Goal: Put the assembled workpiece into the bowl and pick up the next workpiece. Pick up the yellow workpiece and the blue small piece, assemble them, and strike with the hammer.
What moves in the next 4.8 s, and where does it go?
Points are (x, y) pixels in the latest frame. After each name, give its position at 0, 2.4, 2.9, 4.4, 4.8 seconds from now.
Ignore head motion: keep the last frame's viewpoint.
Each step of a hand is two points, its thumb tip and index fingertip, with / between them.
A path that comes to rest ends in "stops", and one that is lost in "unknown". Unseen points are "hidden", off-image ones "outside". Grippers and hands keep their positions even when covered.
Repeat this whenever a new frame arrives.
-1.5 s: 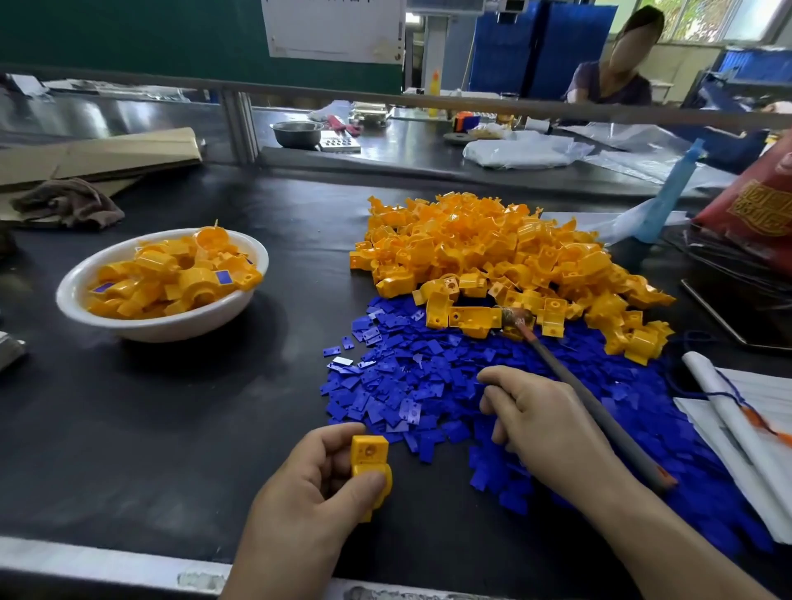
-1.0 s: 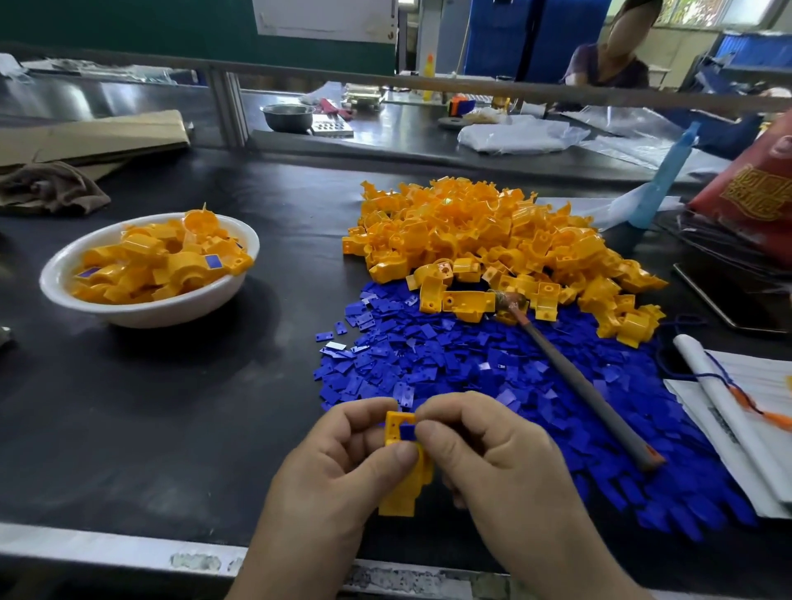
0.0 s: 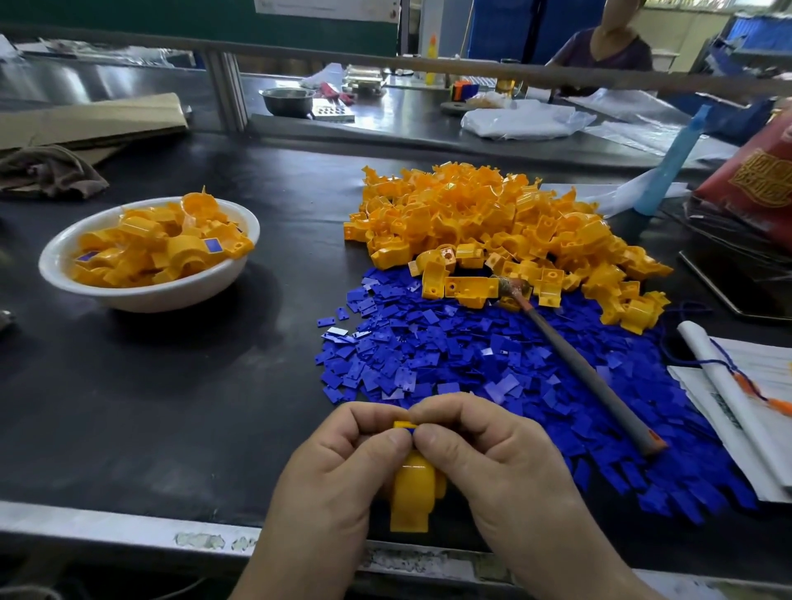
small hammer with dark handle: (575, 360) hidden (488, 388) hidden hidden
yellow plastic pipe clamp: (413, 479) (330, 429) (329, 426) (183, 218) (183, 218)
yellow plastic pipe clamp: (471, 291) (471, 291) (471, 291) (455, 282) (464, 280)
small blue plastic plate: (410, 429) (349, 412) (347, 411) (206, 221) (206, 221)
left hand: (406, 446)/(409, 423) (348, 450)/(325, 418) (346, 446)/(326, 416) (384, 359)/(332, 297) (436, 319)/(396, 289)

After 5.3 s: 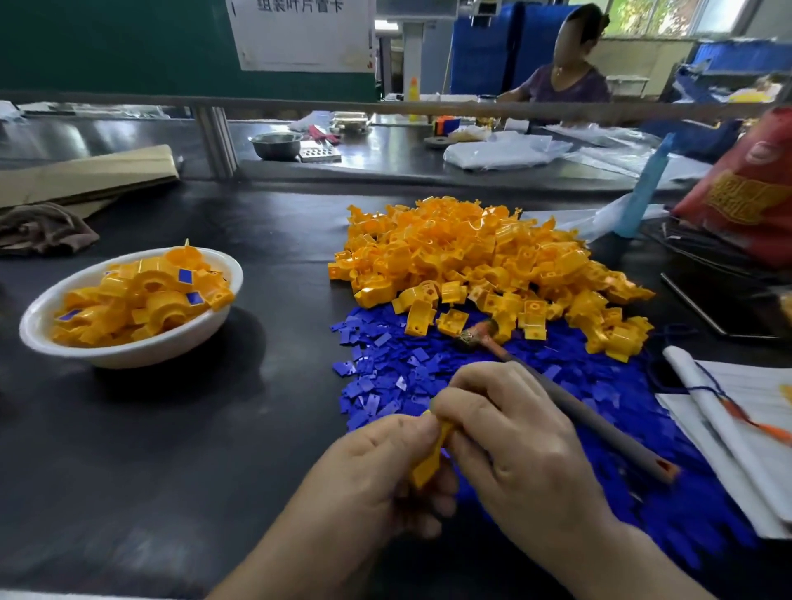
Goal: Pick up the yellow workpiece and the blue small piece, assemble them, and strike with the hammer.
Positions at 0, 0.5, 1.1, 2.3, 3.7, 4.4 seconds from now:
small hammer with dark handle: (563, 398) (563, 398) (563, 398) (563, 398) (563, 398) (544, 380)
yellow plastic pipe clamp: (429, 458) (420, 513) (316, 507) (383, 515) (368, 560) (300, 498)
small blue plastic plate: hidden hidden hidden (386, 486) (383, 519) (327, 474)
left hand: (448, 430)/(462, 458) (428, 560)/(420, 457) (330, 505)/(315, 460) (398, 512)/(386, 461) (382, 509)/(376, 497) (318, 532)/(291, 485)
right hand: (445, 415)/(430, 399) (435, 463)/(423, 455) (386, 464)/(399, 401) (398, 486)/(390, 474) (390, 505)/(378, 475) (553, 391)/(549, 376)

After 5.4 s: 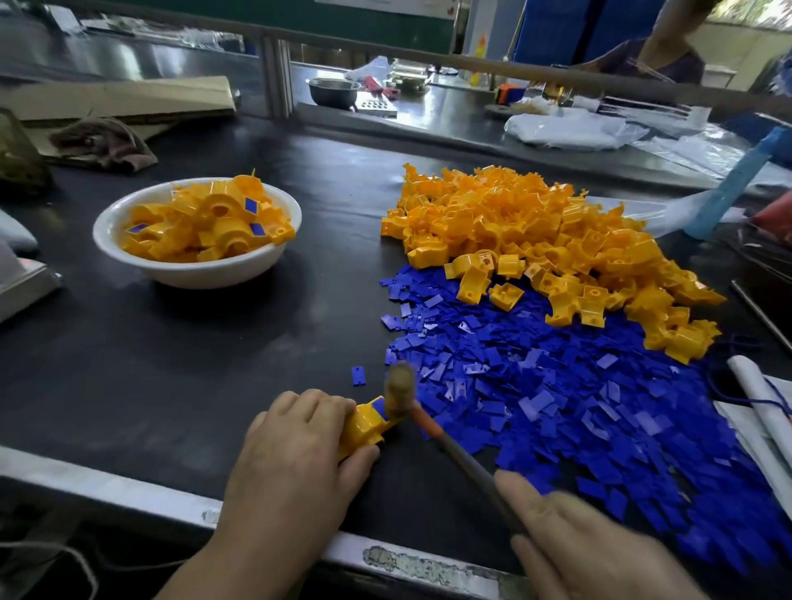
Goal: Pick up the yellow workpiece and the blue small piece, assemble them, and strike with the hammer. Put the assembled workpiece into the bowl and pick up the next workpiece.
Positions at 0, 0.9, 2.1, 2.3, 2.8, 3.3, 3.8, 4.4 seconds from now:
small hammer with dark handle: hidden (578, 387) (649, 392) stops
yellow plastic pipe clamp: (363, 424) (341, 387) (154, 188) stops
yellow plastic pipe clamp: (473, 283) (473, 283) (473, 283) (473, 283) (470, 289) (474, 293) (466, 280) (444, 382)
small blue plastic plate: (381, 407) (365, 370) (179, 179) stops
left hand: (371, 456)/(348, 424) (356, 404)/(337, 373) (419, 346)/(423, 331) (421, 290)/(394, 259) (467, 307)/(446, 282) (454, 298)/(443, 282) (441, 306)/(437, 286) (450, 393)/(450, 351)

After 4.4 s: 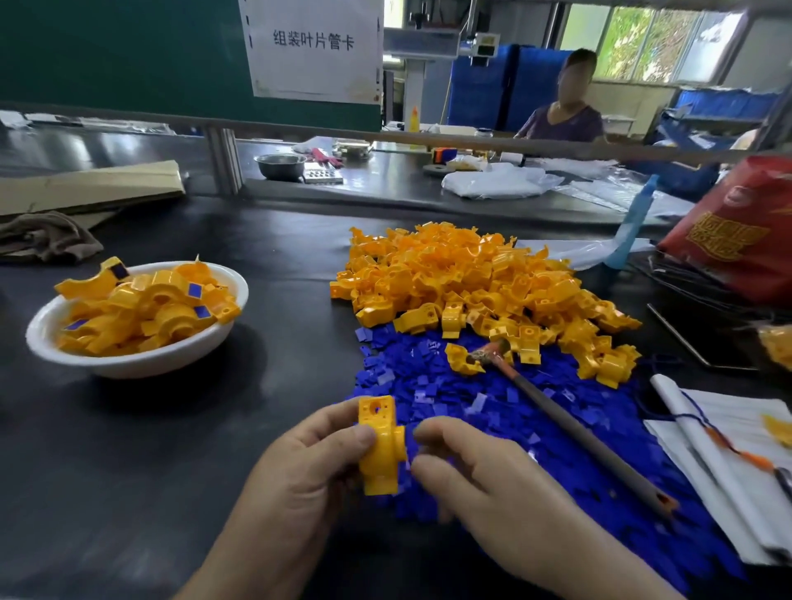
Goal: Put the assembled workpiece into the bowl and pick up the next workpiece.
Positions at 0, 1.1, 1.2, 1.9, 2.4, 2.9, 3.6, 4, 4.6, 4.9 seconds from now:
small hammer with dark handle: (569, 423) (569, 423) (569, 423) (569, 423) (569, 423) (569, 423) (569, 423) (547, 416) (439, 501) (393, 528)
yellow plastic pipe clamp: (380, 445) (351, 501) (355, 498) (399, 511) (406, 540) (411, 558) (348, 533) (306, 495) (319, 490) (321, 489)
small blue plastic plate: hidden hidden hidden (424, 481) (412, 494) (409, 514) (365, 503) (321, 480) (336, 470) (334, 472)
left hand: (384, 456)/(386, 412) (358, 504)/(355, 465) (349, 509)/(354, 468) (427, 513)/(408, 468) (414, 521)/(418, 486) (407, 531)/(416, 504) (353, 487)/(358, 483) (338, 484)/(319, 459) (337, 516)/(310, 483) (337, 516)/(307, 485)
right hand: (414, 450)/(405, 433) (461, 421)/(451, 420) (461, 421)/(455, 426) (428, 485)/(414, 480) (409, 505)/(408, 495) (412, 507)/(407, 490) (464, 470)/(459, 421) (537, 416)/(537, 382) (465, 514)/(442, 488) (419, 543)/(411, 491)

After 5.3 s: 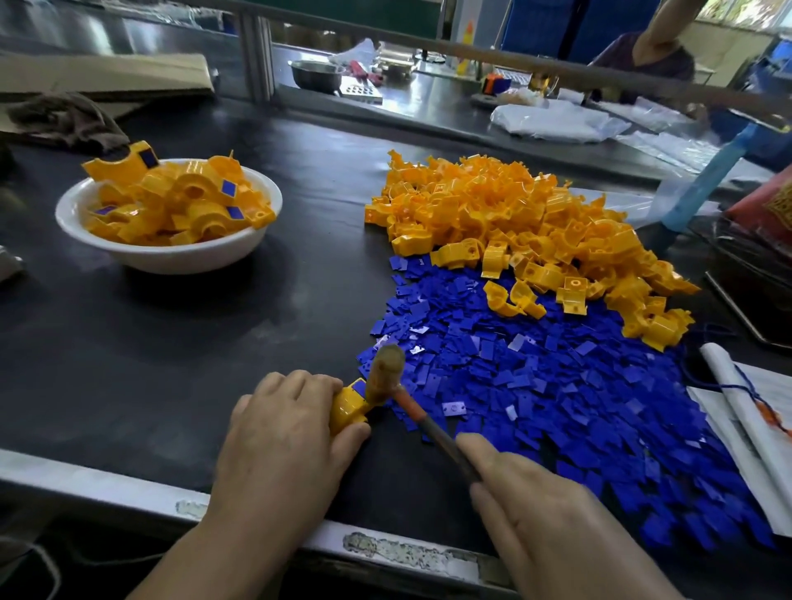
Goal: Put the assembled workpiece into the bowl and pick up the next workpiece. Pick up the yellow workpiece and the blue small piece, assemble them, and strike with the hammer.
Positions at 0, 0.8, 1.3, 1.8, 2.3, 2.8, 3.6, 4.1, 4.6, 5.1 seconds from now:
small hammer with dark handle: (452, 449) (536, 379) (584, 357) hidden hidden hidden (593, 348) (623, 385) stops
yellow plastic pipe clamp: (349, 406) (350, 404) (194, 149) hidden hidden hidden hidden hidden hidden hidden
yellow plastic pipe clamp: (500, 301) (500, 301) (500, 301) (478, 292) (487, 293) (490, 322) (426, 445) (427, 453) (422, 456) (445, 460)
small blue plastic plate: (361, 388) (363, 390) (207, 136) hidden hidden hidden hidden hidden hidden hidden
left hand: (365, 433)/(338, 402) (366, 431)/(341, 396) (208, 153)/(164, 136) (263, 241)/(217, 205) (249, 178)/(216, 172) (385, 306)/(375, 272) (447, 429)/(441, 417) (438, 435)/(439, 409) (433, 432)/(439, 418) (468, 459)/(453, 404)
right hand: (462, 473)/(444, 402) (534, 412)/(525, 361) (575, 369)/(582, 328) (476, 297)/(464, 263) (482, 303)/(472, 278) (487, 312)/(484, 288) (553, 351)/(562, 320) (516, 378)/(517, 382) (507, 407)/(511, 415) (487, 435)/(482, 426)

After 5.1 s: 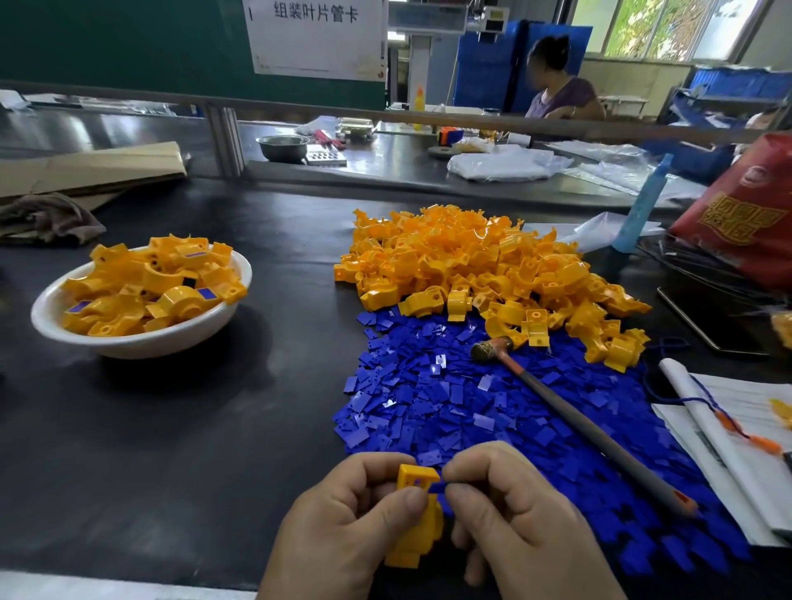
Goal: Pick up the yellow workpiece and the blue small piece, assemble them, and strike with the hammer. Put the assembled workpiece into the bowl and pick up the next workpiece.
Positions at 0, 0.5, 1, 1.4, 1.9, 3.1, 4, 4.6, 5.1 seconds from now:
small hammer with dark handle: (575, 418) (575, 418) (575, 418) (563, 411) (563, 393) (405, 481) (543, 398) (552, 400) (555, 408)
yellow plastic pipe clamp: (416, 516) (420, 536) (421, 553) (315, 487) (304, 471) (314, 460) (314, 433) (231, 338) (161, 258)
small blue plastic plate: (437, 487) (427, 497) (365, 480) (325, 469) (318, 456) hidden (317, 421) (234, 322) (167, 242)
left hand: (430, 514)/(417, 458) (430, 509)/(429, 478) (421, 508)/(430, 495) (317, 449)/(325, 458) (326, 491)/(301, 451) (342, 461)/(317, 435) (330, 431)/(318, 410) (170, 234)/(138, 220) (345, 448)/(343, 413)
right hand: (449, 486)/(439, 479) (417, 506)/(417, 475) (431, 520)/(414, 489) (538, 425)/(547, 379) (568, 404)/(559, 401) (419, 491)/(408, 422) (565, 459)/(550, 407) (583, 447)/(581, 401) (509, 342)/(495, 311)

